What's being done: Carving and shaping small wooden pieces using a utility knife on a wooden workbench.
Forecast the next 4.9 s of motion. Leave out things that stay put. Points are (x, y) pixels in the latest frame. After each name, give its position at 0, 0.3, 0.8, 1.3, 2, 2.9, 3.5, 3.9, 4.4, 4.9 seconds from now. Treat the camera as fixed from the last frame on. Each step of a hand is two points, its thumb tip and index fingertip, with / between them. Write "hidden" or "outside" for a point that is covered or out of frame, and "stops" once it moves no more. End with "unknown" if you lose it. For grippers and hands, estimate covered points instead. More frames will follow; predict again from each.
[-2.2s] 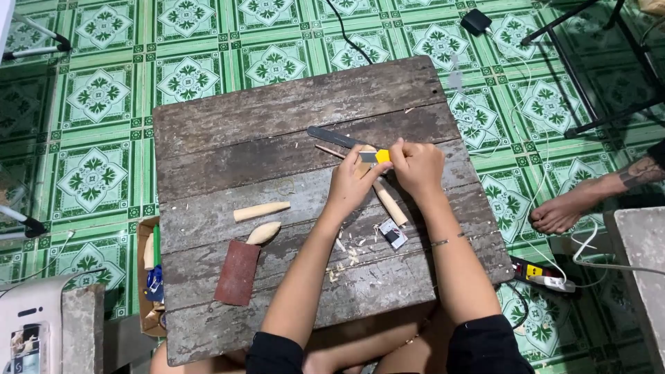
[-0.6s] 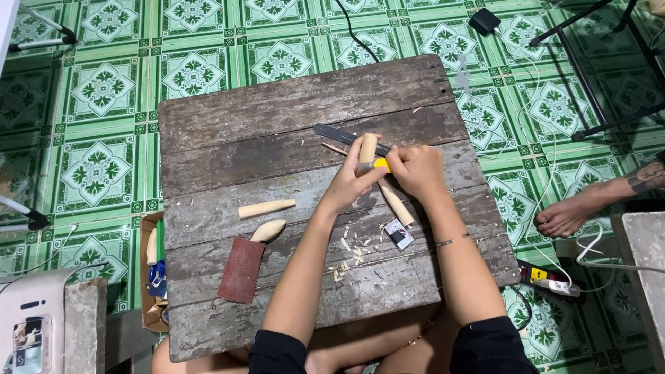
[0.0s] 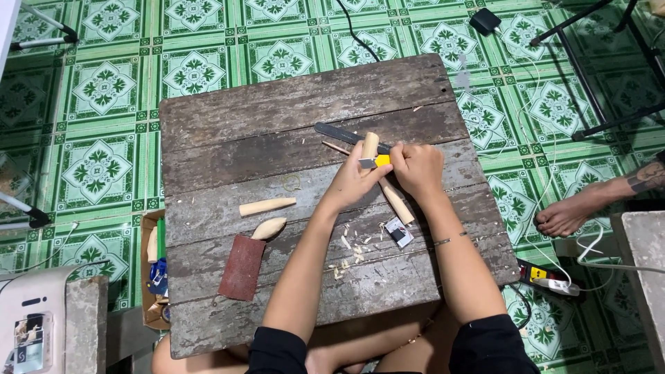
yellow utility knife: (387, 160) (392, 151) (388, 161) (415, 142) (434, 132) stops
short pale wooden dowel: (370, 149) (369, 152) (369, 151) (385, 159) (396, 140) stops
left hand: (398, 169)/(384, 152) (393, 160)/(377, 149) (393, 169)/(378, 150) (394, 175)/(385, 136) outside/(455, 373) outside outside outside outside (449, 363)/outside
right hand: (397, 146)/(405, 169) (403, 141)/(405, 165) (398, 147)/(404, 172) (385, 138)/(387, 127) (413, 125)/(402, 127) stops

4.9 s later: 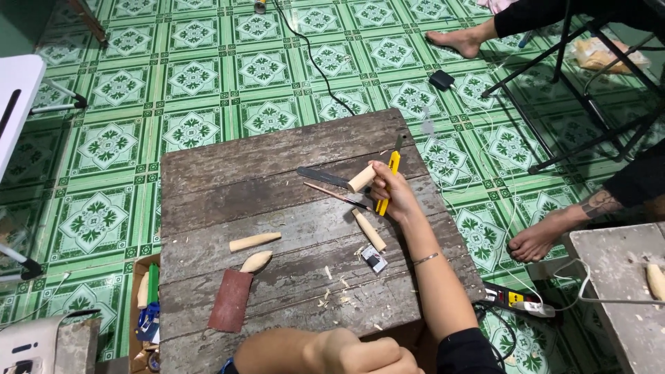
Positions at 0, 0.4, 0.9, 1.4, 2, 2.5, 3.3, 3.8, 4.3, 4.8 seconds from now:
left hand: (405, 354)/outside (415, 368)/outside outside (440, 373)/outside (424, 368)/outside outside (423, 372)/outside (422, 372)/outside outside outside

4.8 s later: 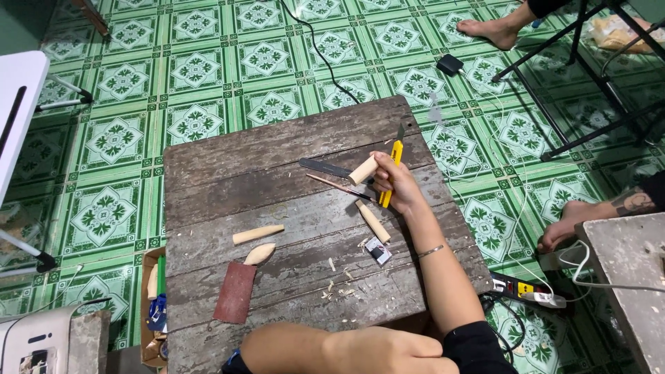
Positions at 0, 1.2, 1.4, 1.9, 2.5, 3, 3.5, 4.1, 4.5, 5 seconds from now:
left hand: outside outside outside (440, 361)/outside (429, 367)/outside (432, 364)/outside outside (422, 357)/outside (423, 368)/outside (428, 373)/outside

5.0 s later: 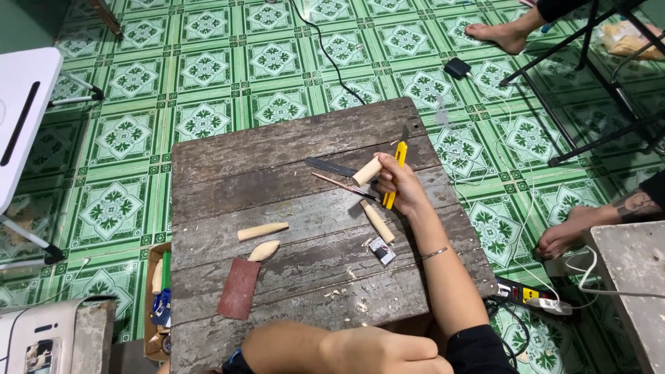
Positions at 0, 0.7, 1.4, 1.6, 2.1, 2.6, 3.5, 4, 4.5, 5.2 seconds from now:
yellow utility knife: (399, 159) (400, 160) (379, 170) (368, 183) (367, 185) (368, 188) (365, 190) (366, 189) stops
short pale wooden dowel: (368, 170) (370, 173) (340, 176) (340, 176) stops
left hand: (428, 370)/outside (375, 193)/(375, 175) (346, 178)/(340, 161) (353, 188)/(345, 164) (368, 190)/(358, 179) (373, 196)/(359, 184) (370, 198)/(354, 178) (373, 196)/(357, 185) (371, 194)/(356, 185) (371, 190)/(354, 185)
right hand: (380, 158)/(373, 158) (379, 154)/(374, 159) (381, 155)/(377, 182) (367, 168)/(381, 192) (373, 170)/(385, 193) (372, 174)/(385, 194) (368, 178)/(382, 197) (370, 176)/(382, 195) (370, 173)/(381, 194) (372, 170)/(381, 192)

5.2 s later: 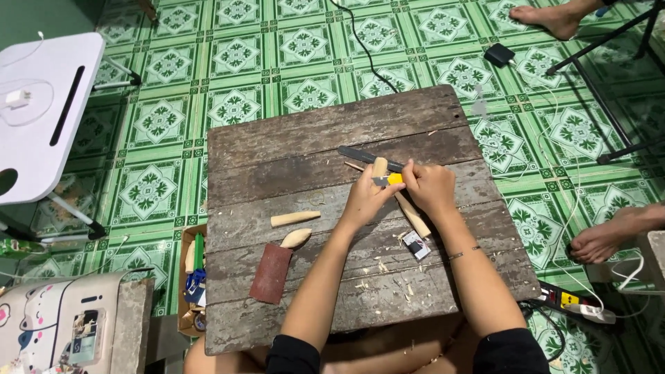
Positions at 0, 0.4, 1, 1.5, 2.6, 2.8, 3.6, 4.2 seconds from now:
left hand: (407, 185)/(388, 178) (407, 180)/(391, 175) (394, 175)/(382, 177) (393, 176)/(382, 175) (397, 188)/(382, 178) (399, 187)/(383, 180) (403, 180)/(385, 181) (404, 185)/(388, 182)
right hand: (407, 164)/(414, 187) (407, 160)/(412, 186) (388, 252)/(375, 247) (395, 201)/(381, 196) (396, 170)/(406, 189) (400, 171)/(407, 190) (410, 164)/(411, 187) (411, 167)/(417, 188)

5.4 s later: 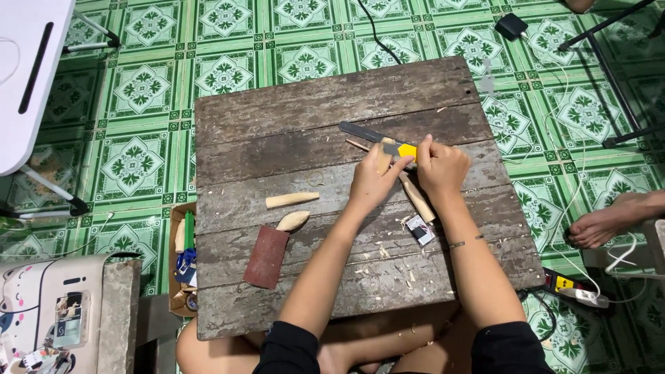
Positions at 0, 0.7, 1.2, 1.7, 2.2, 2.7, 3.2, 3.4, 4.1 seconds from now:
left hand: (413, 160)/(394, 158) (416, 166)/(401, 152) (415, 163)/(398, 160) (412, 170)/(400, 148) (415, 169)/(400, 156) (418, 165)/(399, 156) (416, 168)/(400, 144) stops

